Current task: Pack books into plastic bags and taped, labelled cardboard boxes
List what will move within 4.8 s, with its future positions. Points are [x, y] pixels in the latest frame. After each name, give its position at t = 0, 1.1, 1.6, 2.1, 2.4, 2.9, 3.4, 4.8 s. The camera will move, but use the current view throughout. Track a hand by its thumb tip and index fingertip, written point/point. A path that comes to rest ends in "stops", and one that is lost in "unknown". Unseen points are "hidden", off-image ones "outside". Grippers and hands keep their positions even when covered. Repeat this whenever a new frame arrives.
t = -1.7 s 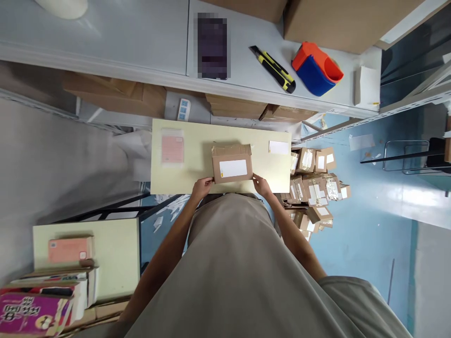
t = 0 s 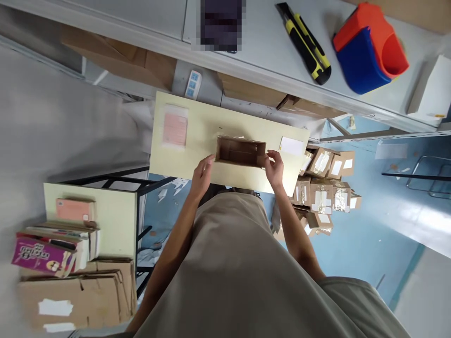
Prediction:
small brown cardboard box: [240, 152] [256, 161] [256, 161] [256, 161] [242, 164] [244, 159] [240, 154] [226, 154]
pink book in translucent plastic bag: [175, 128] [174, 129] [161, 143] [204, 148] [241, 149] [252, 152] [251, 156] [223, 156]
left hand: [210, 160]/[214, 155] [167, 143]/[170, 135] [146, 137]/[169, 144] [192, 157]/[196, 151] [223, 157]/[225, 151] [235, 159]/[240, 151] [236, 158]/[243, 153] [225, 165]/[216, 137]
right hand: [266, 154]/[267, 153] [176, 137]/[182, 139] [160, 147]/[169, 147] [210, 158]/[214, 152] [261, 149]/[267, 146] [270, 145]/[266, 149] [266, 147]/[264, 154] [243, 159]/[242, 152]

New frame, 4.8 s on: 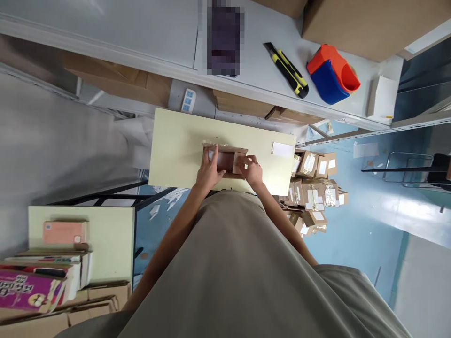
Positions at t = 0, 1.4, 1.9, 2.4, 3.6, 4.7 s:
small brown cardboard box: [225, 161] [224, 160] [232, 162] [234, 165] [233, 162] [233, 162]
orange and blue tape dispenser: [333, 74] [333, 74] [333, 74] [333, 74] [329, 75] [231, 158]
left hand: [226, 170]/[216, 145] [210, 162]/[209, 159] [217, 161]/[216, 160] [220, 162]/[214, 161] [327, 108]/[339, 98] [214, 168]/[219, 161]
right hand: [242, 163]/[240, 157] [244, 164]/[242, 162] [253, 164]/[253, 167] [257, 167]/[256, 168] [320, 86]/[324, 78] [226, 170]/[236, 163]

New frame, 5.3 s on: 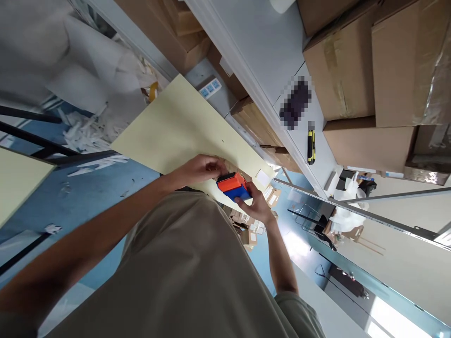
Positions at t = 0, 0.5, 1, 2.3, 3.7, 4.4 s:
small brown cardboard box: [231, 172] [231, 172] [231, 172] [234, 180] [230, 181] [230, 183]
orange and blue tape dispenser: [235, 187] [243, 198] [239, 186] [248, 191] [254, 195] [266, 205]
left hand: [228, 173]/[224, 173] [218, 170]/[215, 173] [216, 167]/[215, 169] [222, 181]/[227, 174] [218, 174]/[214, 175] [219, 176]/[214, 175]
right hand: [234, 199]/[241, 192] [240, 198]/[252, 203] [235, 186]/[250, 193] [244, 190]/[254, 196] [253, 198]/[255, 195] [265, 206]/[267, 206]

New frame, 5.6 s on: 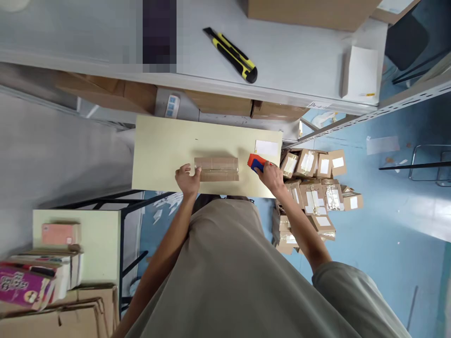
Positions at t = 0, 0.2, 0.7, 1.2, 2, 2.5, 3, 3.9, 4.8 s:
small brown cardboard box: [217, 169] [216, 167] [214, 173] [214, 173] [217, 168] [217, 148] [213, 155] stops
orange and blue tape dispenser: [259, 165] [258, 151] [290, 37] [282, 54] stops
left hand: [198, 167]/[193, 166] [220, 155]/[215, 146] [284, 105]/[295, 65] [213, 149]/[206, 137] [201, 170]/[201, 177] [198, 165]/[200, 161] [196, 160]/[199, 154] [254, 153]/[255, 147] [268, 144]/[267, 148]
right hand: [256, 168]/[264, 168] [261, 159]/[268, 153] [288, 61]/[289, 51] [267, 120]/[270, 101] [236, 169]/[239, 164] [240, 163]/[239, 158] [253, 165]/[252, 163] [274, 153]/[274, 151] [264, 154]/[271, 145]

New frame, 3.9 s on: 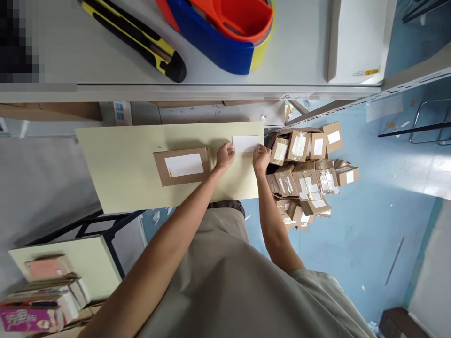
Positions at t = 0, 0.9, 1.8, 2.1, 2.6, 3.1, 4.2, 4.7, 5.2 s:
white adhesive label: [245, 144] [247, 144] [270, 148] [278, 149] [203, 169] [120, 190] outside outside [13, 257]
left hand: [234, 152]/[235, 144] [247, 142]/[247, 146] [256, 159]/[260, 142] [257, 156]/[259, 149] [200, 199]/[205, 194] [124, 243]/[146, 225] outside [47, 229]/[55, 226] [4, 179]/outside
right hand: [257, 148]/[258, 144] [245, 153]/[252, 140] unknown

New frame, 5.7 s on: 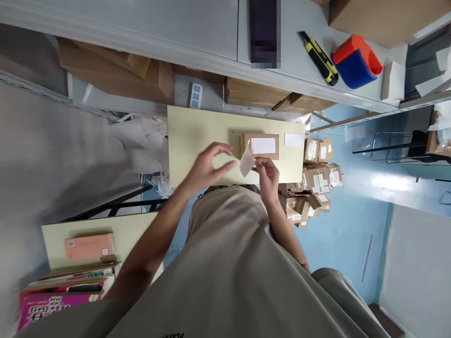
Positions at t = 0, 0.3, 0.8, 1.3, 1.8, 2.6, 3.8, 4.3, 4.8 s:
white adhesive label: [247, 161] [262, 160] [268, 156] [271, 155] [267, 153] [260, 145] stops
left hand: [236, 163]/[230, 155] [266, 168]/[258, 164] [266, 149]/[255, 157] [270, 149]/[260, 156] [257, 151]/[251, 156] [250, 143]/[249, 146] [249, 144]/[249, 147] [249, 144]/[250, 147] [250, 153]/[248, 149]
right hand: [257, 160]/[254, 165] [269, 157]/[264, 163] [282, 155]/[278, 158] [281, 155]/[277, 158] [281, 153]/[280, 158] [272, 144]/[271, 148] [255, 150]/[256, 152] [254, 147]/[256, 147] [250, 149]/[253, 144]

